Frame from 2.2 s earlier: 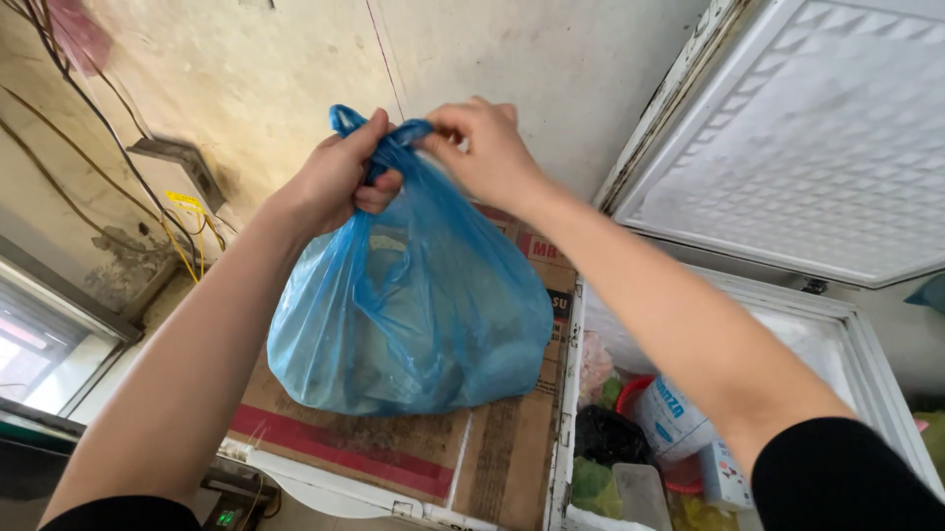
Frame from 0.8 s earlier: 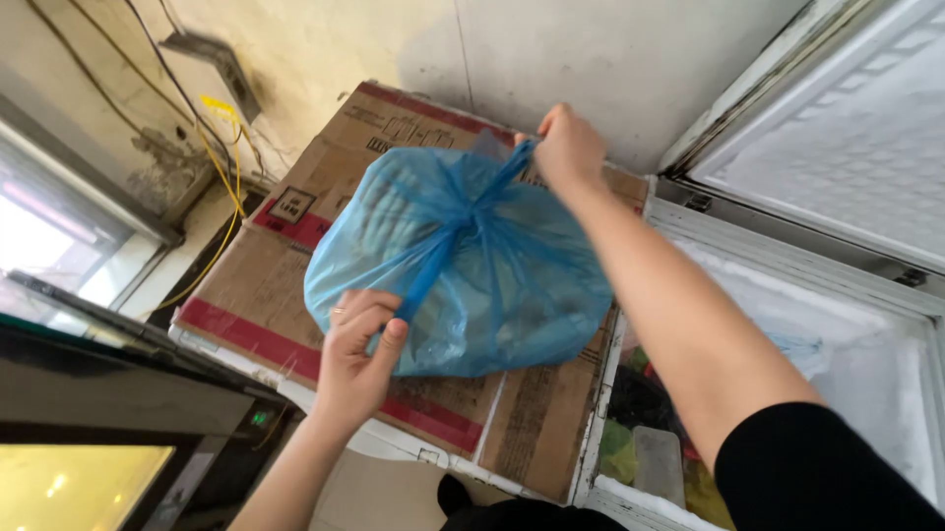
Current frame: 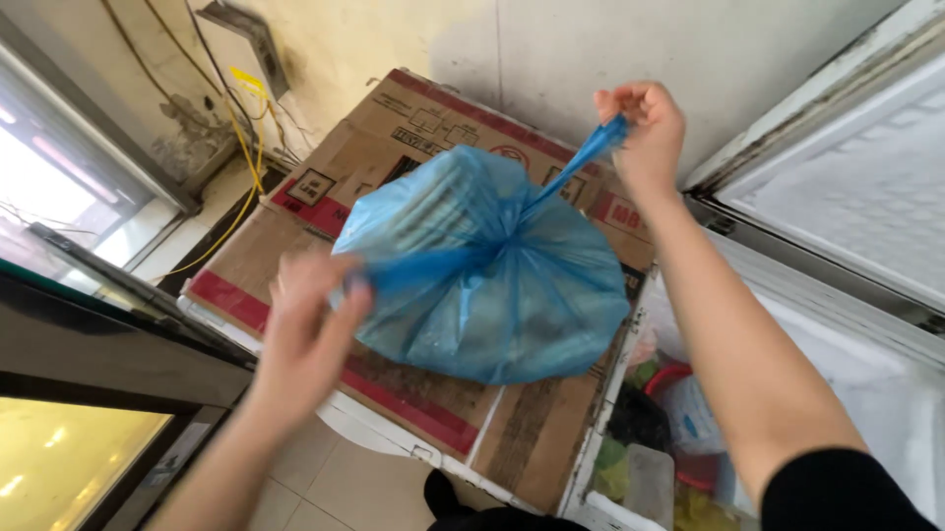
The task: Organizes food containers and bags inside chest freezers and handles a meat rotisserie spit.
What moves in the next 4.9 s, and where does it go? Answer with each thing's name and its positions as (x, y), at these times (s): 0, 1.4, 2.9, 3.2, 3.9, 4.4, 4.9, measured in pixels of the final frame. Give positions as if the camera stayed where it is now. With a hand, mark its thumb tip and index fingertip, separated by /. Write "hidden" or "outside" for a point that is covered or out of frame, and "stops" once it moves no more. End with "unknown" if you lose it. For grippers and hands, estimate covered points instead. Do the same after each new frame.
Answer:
blue plastic bag of food: (484, 268) (464, 265) (460, 270) (457, 272) (449, 251) (415, 211) (446, 233)
left hand: (374, 297)/(380, 294) (528, 208)/(497, 226) (441, 264)/(455, 254) (459, 276)/(444, 271) (517, 382)/(483, 298) (552, 276)/(522, 210) (652, 335)/(653, 299)
right hand: (596, 101)/(613, 98) (505, 217)/(511, 211) (489, 206)/(481, 201) (480, 220)/(481, 215) (526, 217)/(517, 198) (708, 438)/(701, 429) (729, 500)/(719, 498)

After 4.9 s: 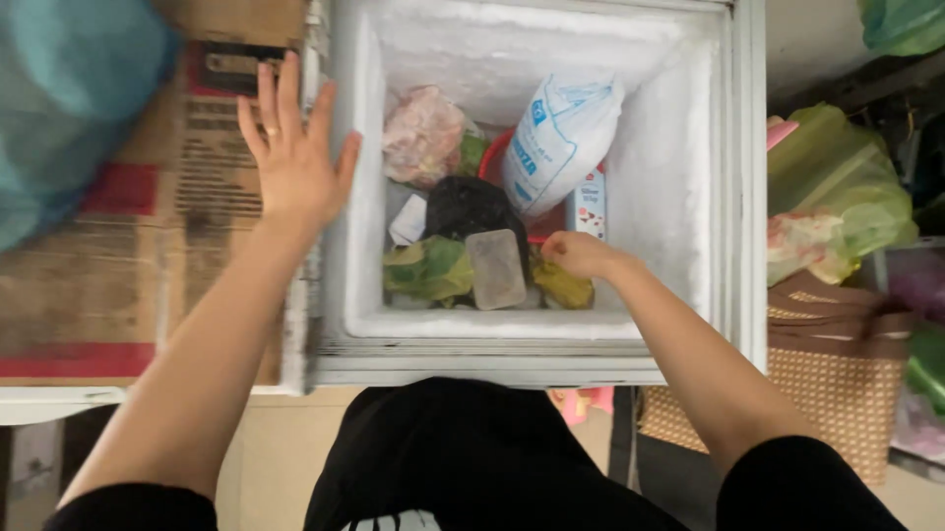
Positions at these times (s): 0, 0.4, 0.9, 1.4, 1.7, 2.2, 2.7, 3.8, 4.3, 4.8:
black plastic bag: (472, 209) (472, 209) (464, 198) (460, 195) (460, 197) (465, 204) (479, 168) stops
clear plastic food container: (496, 268) (496, 268) (496, 268) (496, 268) (496, 268) (496, 268) (511, 255) (432, 230) (431, 249) (431, 249)
left hand: (353, 134)/(324, 84) (358, 134)/(351, 120) (381, 147)/(375, 143) (379, 137)/(377, 135) (376, 139)/(374, 135) (380, 142)/(374, 139) (380, 136)/(377, 139) (379, 137)/(373, 136) (381, 130)/(374, 134) (379, 128)/(376, 133)
right hand: (552, 255)/(548, 255) (554, 243)/(551, 244) (482, 214)/(491, 187) (468, 230)/(474, 232) (467, 226)/(477, 236) (465, 249)/(467, 254) (503, 244)/(535, 228) (428, 281)/(423, 205) (414, 248)/(431, 239) (407, 244)/(409, 246)

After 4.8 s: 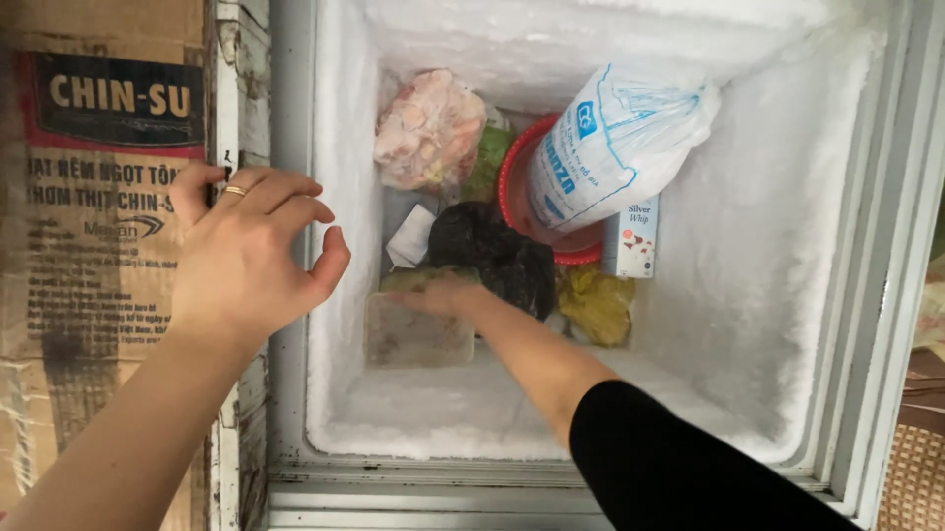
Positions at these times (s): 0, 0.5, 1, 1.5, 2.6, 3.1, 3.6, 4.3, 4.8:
black plastic bag: (495, 254) (491, 260) (496, 256) (475, 289) stops
white and dark blue carton: (411, 236) (411, 236) (411, 236) (411, 236) (427, 227) (476, 244) (504, 313) (500, 327) (500, 327)
white ice bag with blue print: (617, 146) (617, 146) (617, 146) (617, 146) (617, 146) (617, 146) (617, 146) (617, 146) (597, 146)
right hand: (395, 297)/(401, 285) (467, 254)/(466, 232) (492, 274)/(490, 275) (513, 258)/(507, 258) (407, 242)/(407, 240) (482, 263)/(508, 234) (488, 302)/(524, 303) (558, 207)/(569, 184) (657, 115)/(678, 104)

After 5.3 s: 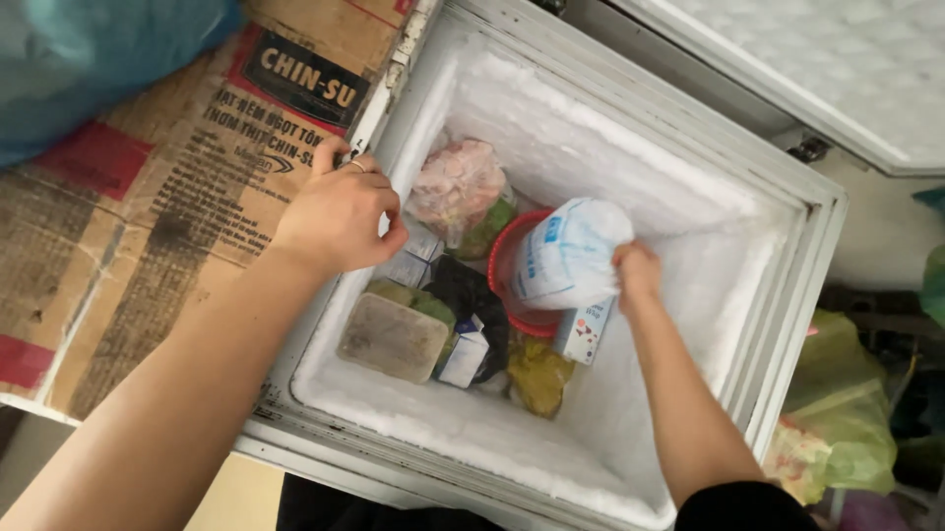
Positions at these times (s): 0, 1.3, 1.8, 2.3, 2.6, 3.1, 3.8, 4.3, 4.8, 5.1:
white ice bag with blue print: (571, 255) (449, 259) (451, 243) (447, 238) (456, 218) (432, 272) (432, 298) (442, 293) stops
left hand: (404, 227)/(387, 223) (409, 234)/(391, 230) (400, 234)/(387, 228) (396, 229)/(396, 214) (396, 232)/(405, 213) (400, 235)/(404, 216) (394, 232)/(394, 224) stops
right hand: (616, 262)/(617, 251) (484, 248)/(477, 216) (416, 266)/(437, 231) (480, 263)/(477, 239) (476, 264)/(474, 240) (456, 327)/(440, 316) (443, 349)/(435, 344) (542, 291)/(544, 277) (591, 285)/(602, 274) (585, 296)/(602, 300)

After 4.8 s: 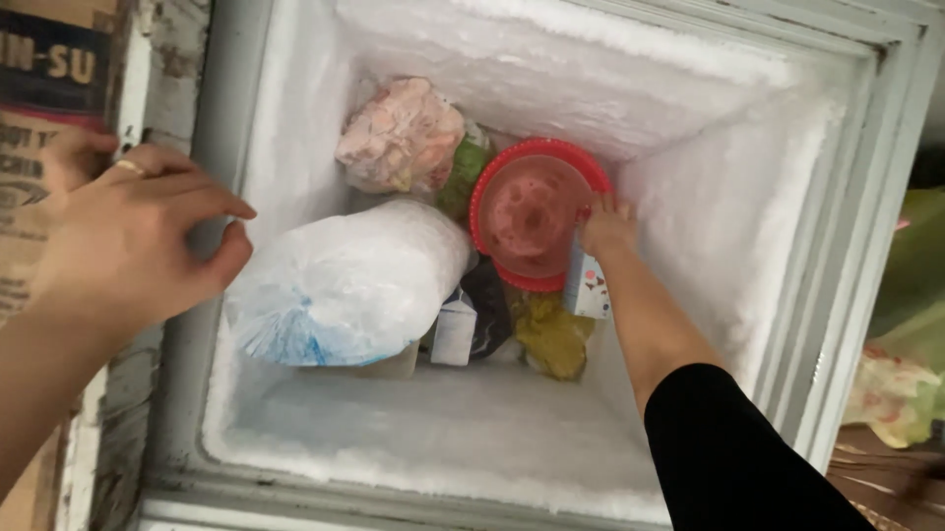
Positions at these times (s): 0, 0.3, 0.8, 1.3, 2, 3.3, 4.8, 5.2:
light blue Silver Whip carton: (589, 273) (592, 288) (582, 306) (514, 330) (482, 356) (467, 451) hidden hidden
left hand: (223, 217)/(225, 219) (221, 210)/(222, 215) (219, 200)/(217, 208) (220, 205)/(219, 213) (216, 206)/(211, 219) (239, 205)/(240, 182) outside outside
right hand: (582, 214)/(594, 197) (576, 228)/(600, 228) (596, 291)/(599, 272) (527, 357)/(544, 315) (480, 360)/(490, 348) (444, 477)/(448, 457) outside outside

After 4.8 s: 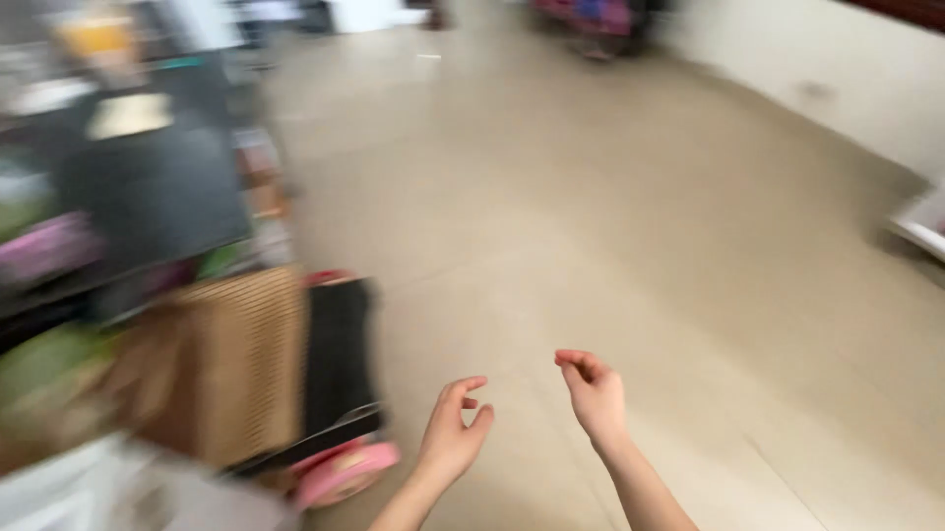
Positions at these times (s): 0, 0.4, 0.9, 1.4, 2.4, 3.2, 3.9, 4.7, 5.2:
left hand: (490, 409)/(486, 381) (745, 432)/(746, 413) outside outside unknown
right hand: (572, 364)/(560, 357) (887, 441)/(872, 429) outside outside unknown

